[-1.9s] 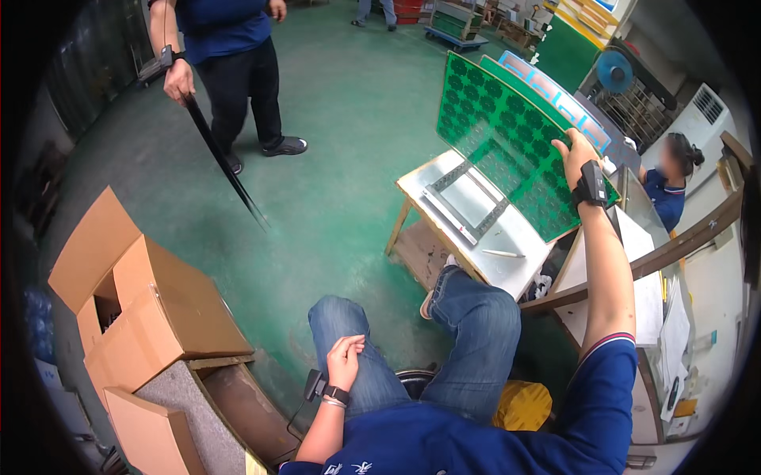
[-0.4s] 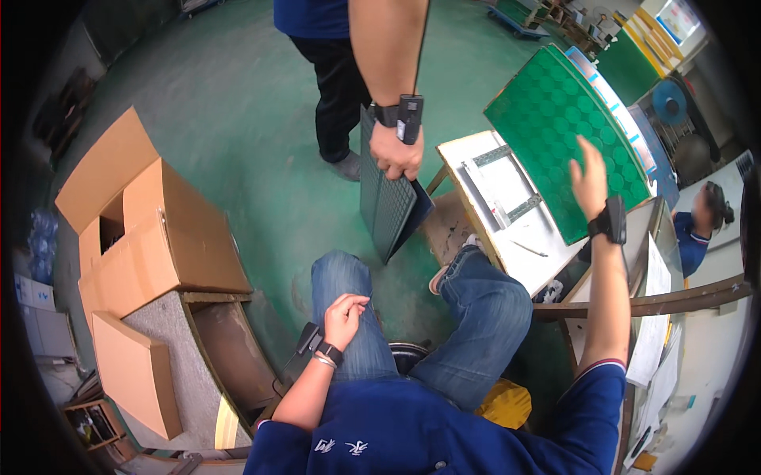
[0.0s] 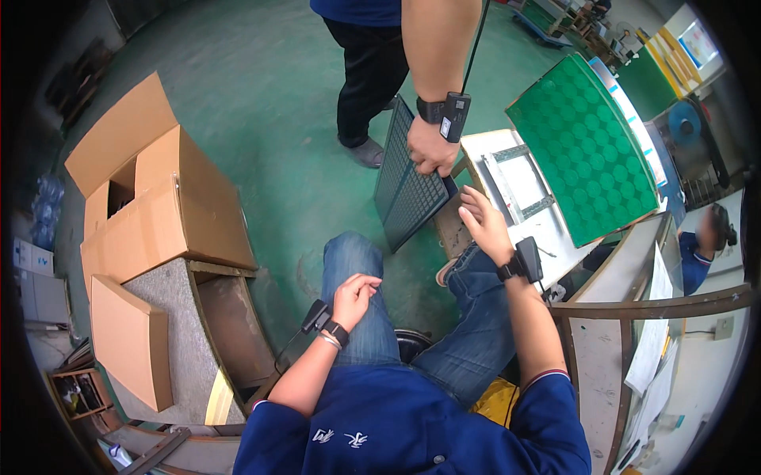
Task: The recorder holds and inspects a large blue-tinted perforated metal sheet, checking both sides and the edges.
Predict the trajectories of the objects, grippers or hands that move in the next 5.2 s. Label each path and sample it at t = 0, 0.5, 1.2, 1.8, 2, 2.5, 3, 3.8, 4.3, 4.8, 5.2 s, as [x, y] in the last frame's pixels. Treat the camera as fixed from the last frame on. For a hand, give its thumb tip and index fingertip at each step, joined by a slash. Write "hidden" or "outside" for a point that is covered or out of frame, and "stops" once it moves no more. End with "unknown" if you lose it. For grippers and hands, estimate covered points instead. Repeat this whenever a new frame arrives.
blue patterned metal sheet: hidden [398, 170] [404, 188] [393, 188] [384, 186] [370, 199] [322, 199] [400, 157] [437, 215] [464, 223] [459, 223]
blue patterned metal sheet: hidden [416, 187] [441, 185] [449, 181] [450, 181] [451, 183] [456, 187] [468, 129] stops
left hand: [366, 284]/[377, 281] [441, 209]/[407, 185] [409, 209]/[396, 189] [386, 191]/[374, 169] [376, 172]/[364, 166] [337, 181]/[333, 179] [221, 219]/[228, 205] [194, 308]/[200, 286] [255, 292]/[266, 271] [291, 286]/[301, 273] [294, 282]/[306, 270]
right hand: [461, 212]/[465, 189] [446, 192]/[448, 191] [480, 202]/[481, 201] [488, 196]/[490, 200] [490, 200]/[488, 202] [497, 200]/[510, 192] [490, 234]/[501, 219] [555, 233]/[525, 193] [531, 262]/[527, 240] [556, 261]/[545, 243] [553, 260]/[543, 244]

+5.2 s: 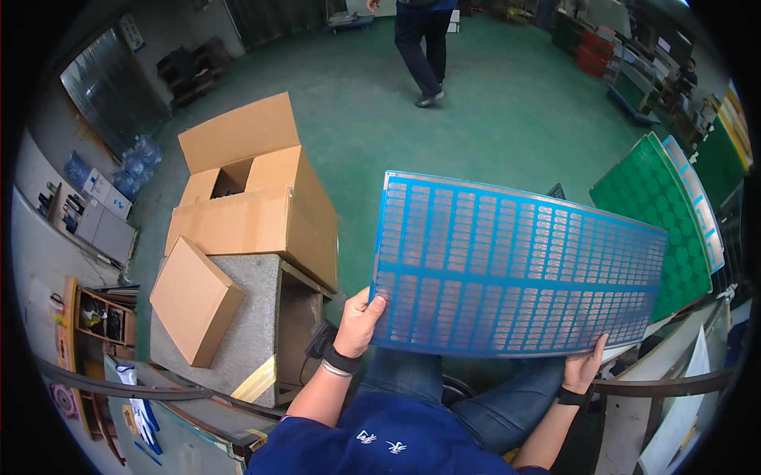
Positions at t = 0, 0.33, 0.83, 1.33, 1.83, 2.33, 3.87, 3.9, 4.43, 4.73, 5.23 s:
blue patterned metal sheet: [529, 283] [527, 281] [524, 287] [518, 286] [514, 280] [516, 278] [509, 279] stops
left hand: [382, 297]/[394, 292] [379, 294]/[395, 288] [366, 287]/[393, 285] [369, 283]/[400, 284] [376, 280]/[406, 280] [380, 280]/[411, 281] [380, 276]/[406, 281] [381, 276]/[407, 280] [379, 279]/[403, 280] [386, 284]/[405, 282] [388, 283]/[406, 281]

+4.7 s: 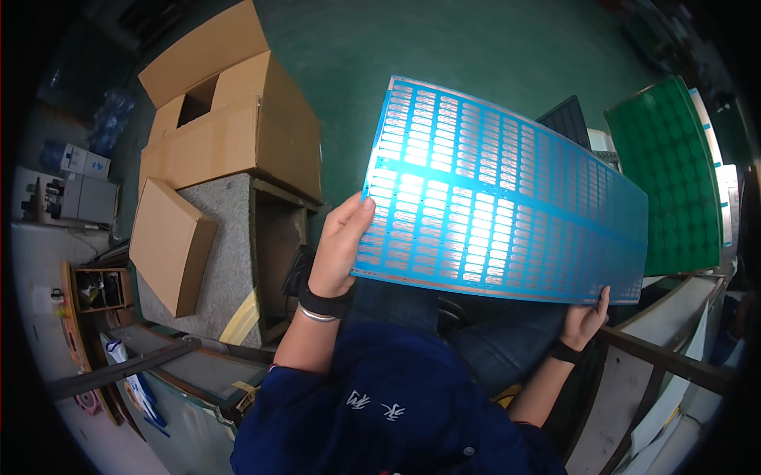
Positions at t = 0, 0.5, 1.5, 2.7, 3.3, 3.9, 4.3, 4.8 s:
blue patterned metal sheet: [518, 198] [517, 198] [532, 208] [502, 163] [483, 188] [507, 210] [514, 218] [510, 220]
left hand: [368, 200]/[393, 196] [371, 199]/[394, 194] [358, 219]/[380, 209] [443, 277]/[461, 241] [381, 237]/[393, 216] [344, 210]/[359, 195] [342, 206]/[357, 195] [338, 205]/[355, 193]

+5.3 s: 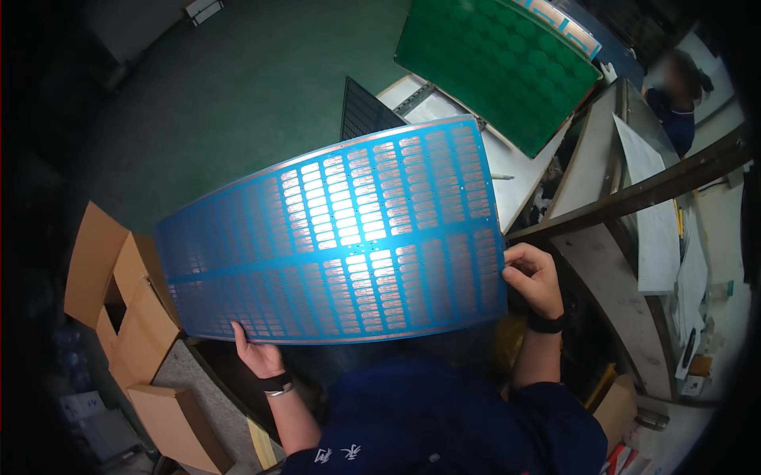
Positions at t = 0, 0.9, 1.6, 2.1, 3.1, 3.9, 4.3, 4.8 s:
blue patterned metal sheet: [331, 254] [286, 231] [274, 188] [335, 172] [359, 234] [357, 234] [347, 234] [342, 234]
left hand: [231, 324]/[236, 308] [238, 313]/[238, 289] [251, 305]/[256, 286] [227, 331]/[252, 298] [246, 339]/[251, 318] [238, 343]/[249, 319] [212, 342]/[241, 309] [214, 330]/[246, 305]
right hand: [504, 273]/[499, 261] [498, 229]/[479, 224] [457, 203]/[419, 188] [446, 162]/[418, 160] [522, 204]/[509, 186] [516, 195]/[499, 183] stops

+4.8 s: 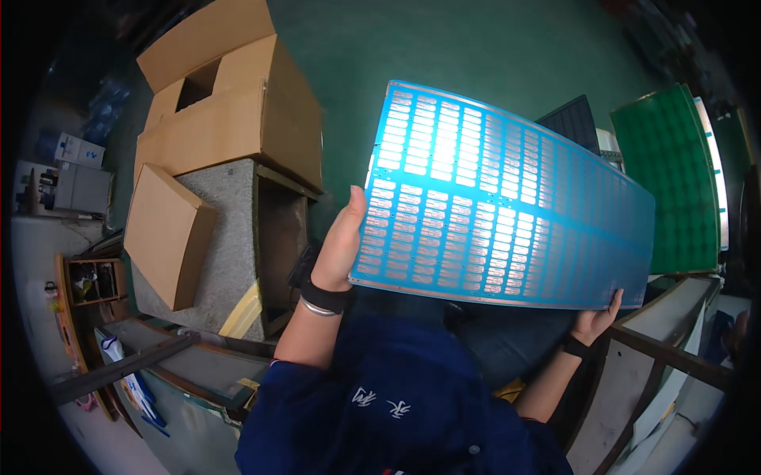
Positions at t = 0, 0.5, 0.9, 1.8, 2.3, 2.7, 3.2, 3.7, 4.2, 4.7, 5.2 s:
blue patterned metal sheet: [523, 208] [520, 207] [516, 206] [522, 210] [524, 238] [531, 256] [527, 263] [525, 266] [497, 266] [475, 235] [467, 146]
left hand: [354, 185]/[403, 189] [368, 185]/[398, 188] [367, 184]/[392, 186] [331, 190]/[342, 185] [299, 179]/[308, 180] [293, 174]/[300, 175] [290, 175]/[297, 179] [254, 168]/[264, 166] [268, 141]/[300, 130] [283, 161]/[308, 145] [405, 200]/[412, 178]
right hand: [620, 291]/[617, 273] [619, 292]/[616, 274] [618, 292]/[615, 275] [636, 319]/[638, 302] [643, 337]/[636, 311] [634, 341]/[627, 322] [627, 348]/[622, 328] [633, 342]/[637, 331] [628, 323]/[619, 301] [611, 314]/[600, 303] [561, 286]/[555, 266]

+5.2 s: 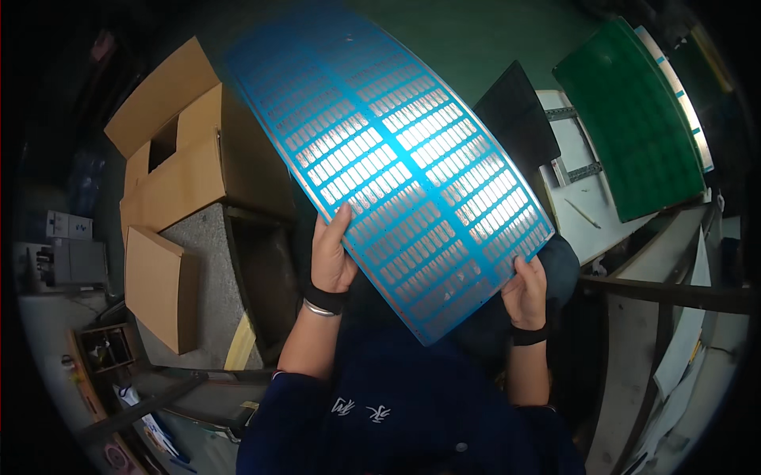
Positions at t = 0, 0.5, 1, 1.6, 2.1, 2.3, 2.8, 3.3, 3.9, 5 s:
blue patterned metal sheet: [390, 142] [394, 186] [392, 206] [385, 198] [478, 157] [501, 161] [505, 145] [486, 194] [475, 202] [500, 202]
left hand: [342, 207]/[349, 186] [322, 208]/[333, 192] [318, 211]/[330, 195] [312, 210]/[327, 194] [364, 214]/[379, 190] [345, 201]/[381, 180] [331, 236]/[350, 213] [317, 227]/[331, 216] [315, 222]/[331, 217] [319, 217]/[331, 218]
right hand: [529, 252]/[519, 235] [529, 258]/[520, 269] [521, 266]/[513, 276] [522, 267]/[508, 276] [566, 201]/[549, 179] [571, 207]/[558, 188] [571, 210]/[567, 183] [619, 253]/[619, 231] [601, 254]/[598, 236] [587, 259]/[590, 239]

